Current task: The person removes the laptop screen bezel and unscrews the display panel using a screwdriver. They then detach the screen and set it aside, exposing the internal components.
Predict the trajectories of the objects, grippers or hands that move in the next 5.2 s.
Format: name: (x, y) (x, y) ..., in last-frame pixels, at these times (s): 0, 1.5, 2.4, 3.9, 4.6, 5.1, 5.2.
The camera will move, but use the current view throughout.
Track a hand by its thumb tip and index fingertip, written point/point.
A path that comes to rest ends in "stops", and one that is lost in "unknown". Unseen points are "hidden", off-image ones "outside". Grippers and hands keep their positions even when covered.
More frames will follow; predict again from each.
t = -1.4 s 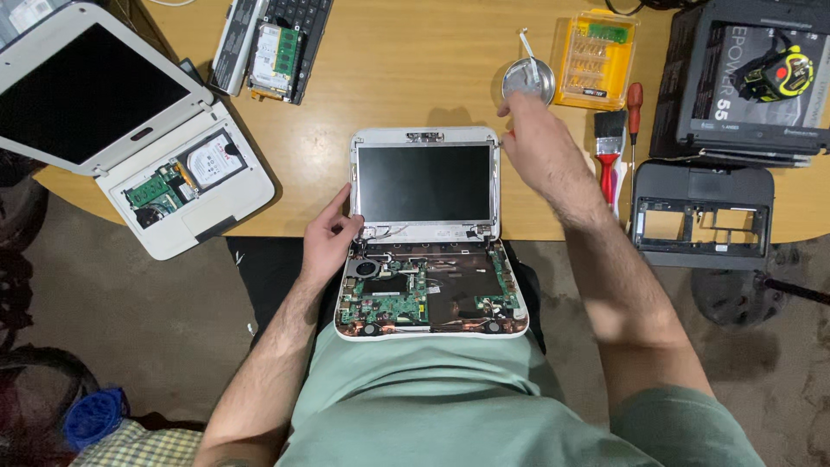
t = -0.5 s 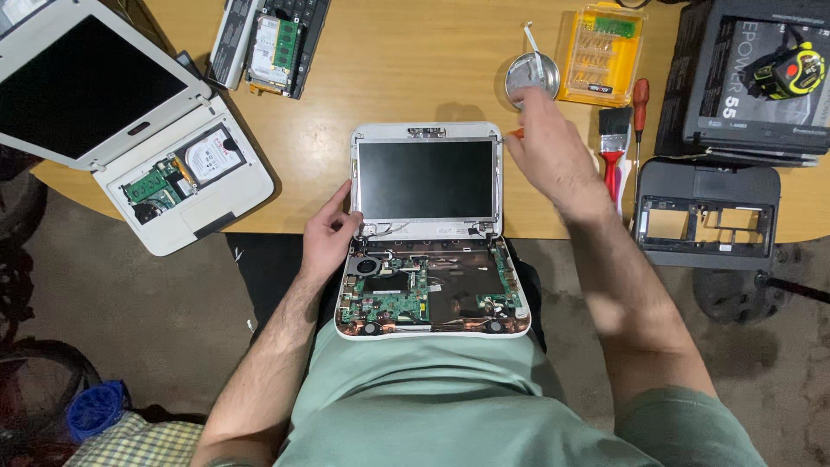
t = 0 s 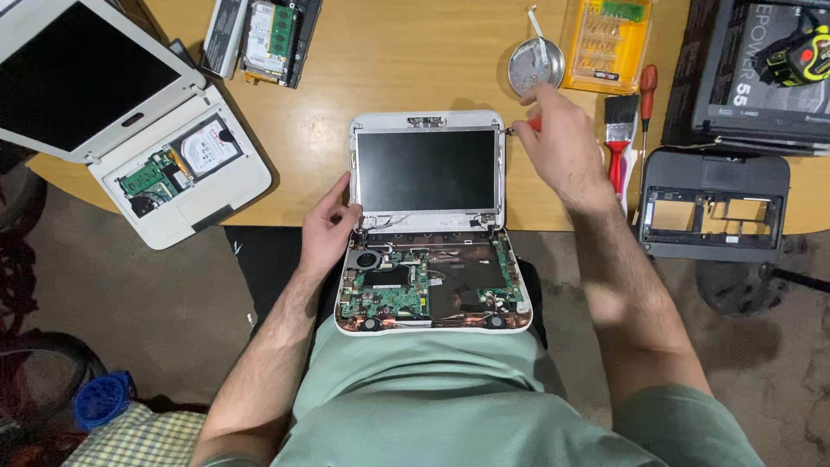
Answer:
small orange and red screwdriver: (529, 126) (454, 189) (468, 191) (559, 156) (573, 126) (580, 139) (571, 155)
left hand: (358, 206)/(347, 173) (420, 181)/(427, 166) (420, 190)/(422, 181) (328, 196)/(332, 207) (332, 190)/(335, 197) (336, 192)/(340, 193) (342, 198)/(343, 187)
right hand: (517, 123)/(525, 105) (448, 201)/(443, 173) (450, 199)/(445, 184) (543, 160)/(546, 152) (568, 127)/(571, 123) (566, 132)/(567, 132) (551, 155)/(551, 154)

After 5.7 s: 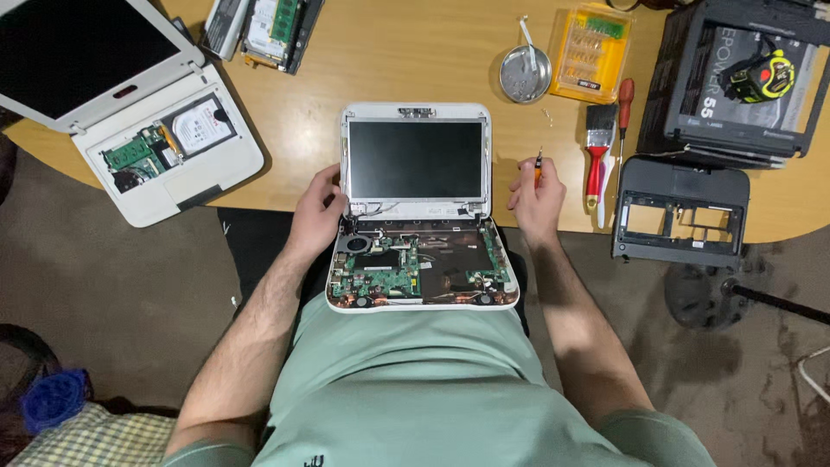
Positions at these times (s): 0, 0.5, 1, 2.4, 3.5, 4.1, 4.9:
small orange and red screwdriver: (537, 171) (533, 175) (532, 177) (531, 178) (531, 178) (517, 169) (517, 189)
right hand: (530, 164)/(519, 167) (526, 166)/(517, 175) (525, 168)/(516, 175) (525, 167)/(518, 177) (525, 166)/(520, 174) (516, 180)/(522, 156) (509, 189)/(516, 184)

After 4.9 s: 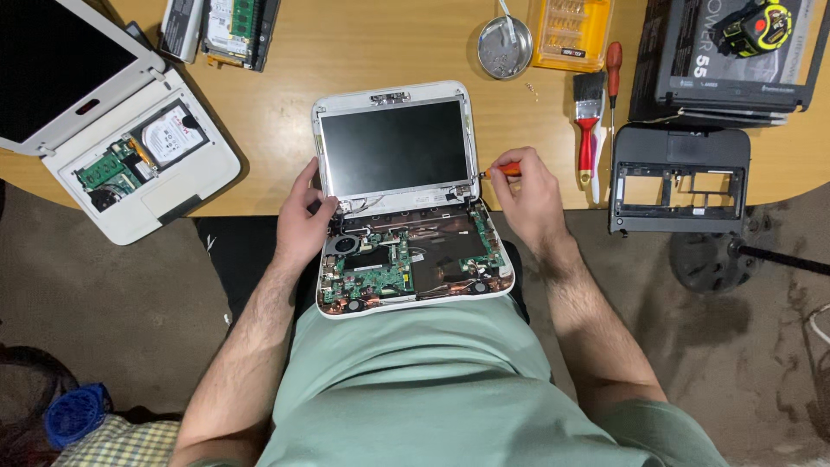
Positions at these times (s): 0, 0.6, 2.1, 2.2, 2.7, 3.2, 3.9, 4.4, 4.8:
small orange and red screwdriver: (504, 170) (497, 177) (492, 172) (488, 173) (482, 176) (495, 174) (486, 173) (492, 171) (496, 169)
left hand: (332, 201)/(315, 162) (331, 201)/(315, 162) (333, 200)/(318, 161) (333, 200)/(318, 162) (330, 202)/(316, 161) (430, 193)/(436, 166) (461, 178)/(462, 161) (460, 181)/(465, 165) (459, 186)/(466, 165)
right hand: (496, 171)/(503, 165) (488, 185)/(490, 167) (486, 175)/(474, 146) (489, 181)/(471, 147) (485, 171)/(486, 151) (487, 171)/(486, 151) (488, 185)/(467, 152) (480, 173)/(480, 153) (494, 173)/(485, 150)

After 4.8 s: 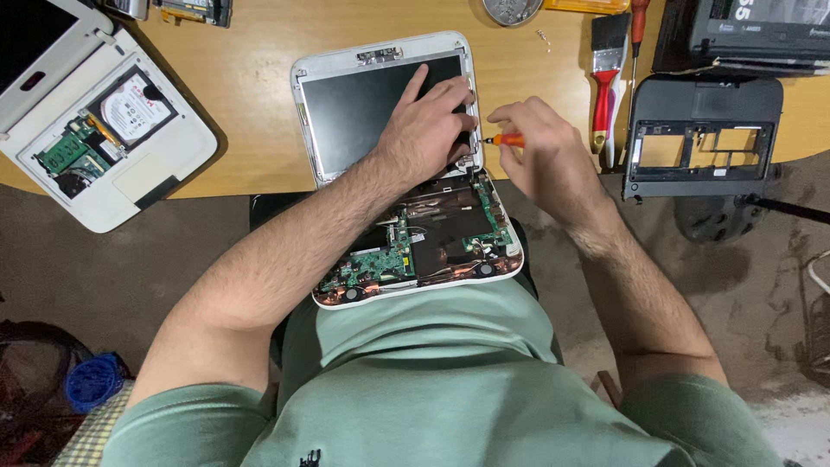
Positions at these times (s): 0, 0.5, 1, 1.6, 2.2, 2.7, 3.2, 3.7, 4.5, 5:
small orange and red screwdriver: (506, 139) (520, 131) (488, 121) (495, 143) (475, 134) (477, 119) (557, 68) (562, 58) (569, 62) (522, 95)
left hand: (462, 154)/(469, 131) (457, 135)/(458, 109) (463, 116)/(468, 94) (448, 101)/(453, 94) (453, 139)/(457, 130) (437, 122)/(449, 111) (302, 155)/(299, 147) (301, 170)/(306, 162) (303, 169)/(299, 154) (306, 152)/(299, 130)
right hand: (503, 143)/(493, 118) (501, 127)/(513, 122) (495, 121)/(497, 120) (498, 128)/(497, 118) (460, 133)/(457, 125) (464, 123)/(464, 111) (556, 80)/(557, 75) (552, 58)/(558, 56) (554, 63)/(557, 53) (514, 106)/(523, 92)

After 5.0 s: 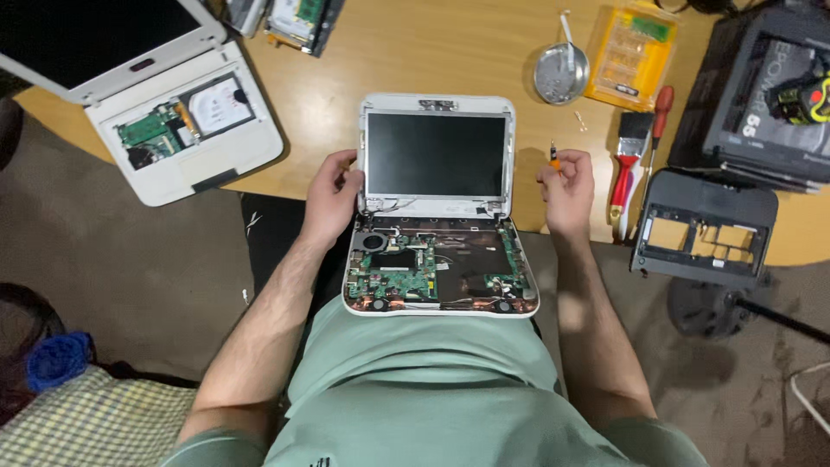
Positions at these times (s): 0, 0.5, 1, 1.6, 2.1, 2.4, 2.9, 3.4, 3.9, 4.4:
small orange and red screwdriver: (555, 161) (425, 98) (381, 92) (377, 102) (380, 105) (376, 102) hidden hidden hidden (351, 106)
left hand: (357, 171)/(356, 151) (363, 126)/(359, 107) (365, 126)/(362, 110) (366, 127)/(361, 113) (365, 126)/(361, 110) (368, 126)/(365, 111) (366, 128)/(364, 115) (364, 126)/(365, 114) (360, 128)/(364, 122) (366, 125)/(364, 115)
right hand: (546, 169)/(556, 158) (414, 104)/(423, 80) (371, 100)/(380, 86) (366, 108)/(374, 95) (373, 112)/(378, 98) (369, 113)/(373, 98) (348, 91)/(372, 85) (354, 102)/(338, 78) (332, 117)/(350, 90) (361, 104)/(340, 100)

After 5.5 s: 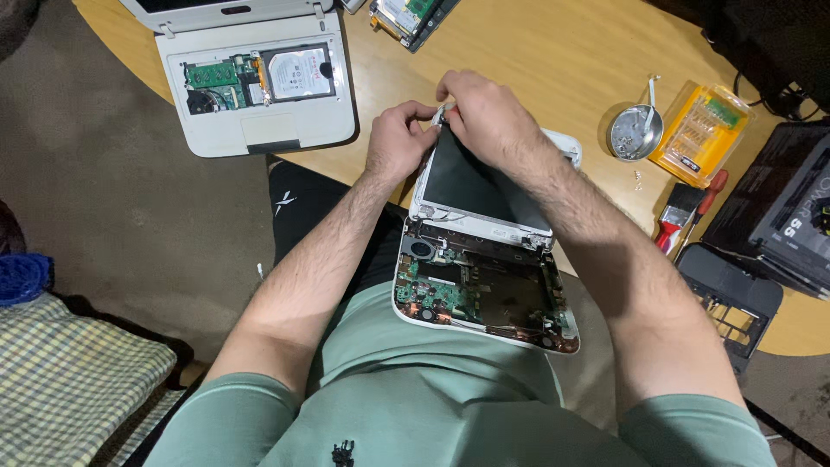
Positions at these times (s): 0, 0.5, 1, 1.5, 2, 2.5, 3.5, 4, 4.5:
small orange and red screwdriver: hidden (488, 114) (498, 132) (478, 144) (498, 151) (492, 156) (644, 207) (582, 228) (568, 229)
left hand: (435, 128)/(436, 115) (437, 129)/(429, 108) (448, 133)/(447, 119) (448, 136)/(451, 129) (467, 155)/(470, 150) (484, 176)/(475, 177) (410, 176)/(411, 173) (408, 200)/(410, 169) (401, 191)/(410, 174)
right hand: (455, 107)/(443, 99) (474, 114)/(479, 110) (492, 127)/(491, 126) (487, 149)/(494, 139) (469, 154)/(472, 149) (472, 171)/(475, 169) (637, 207)/(644, 204) (566, 218)/(567, 203) (548, 230)/(556, 207)

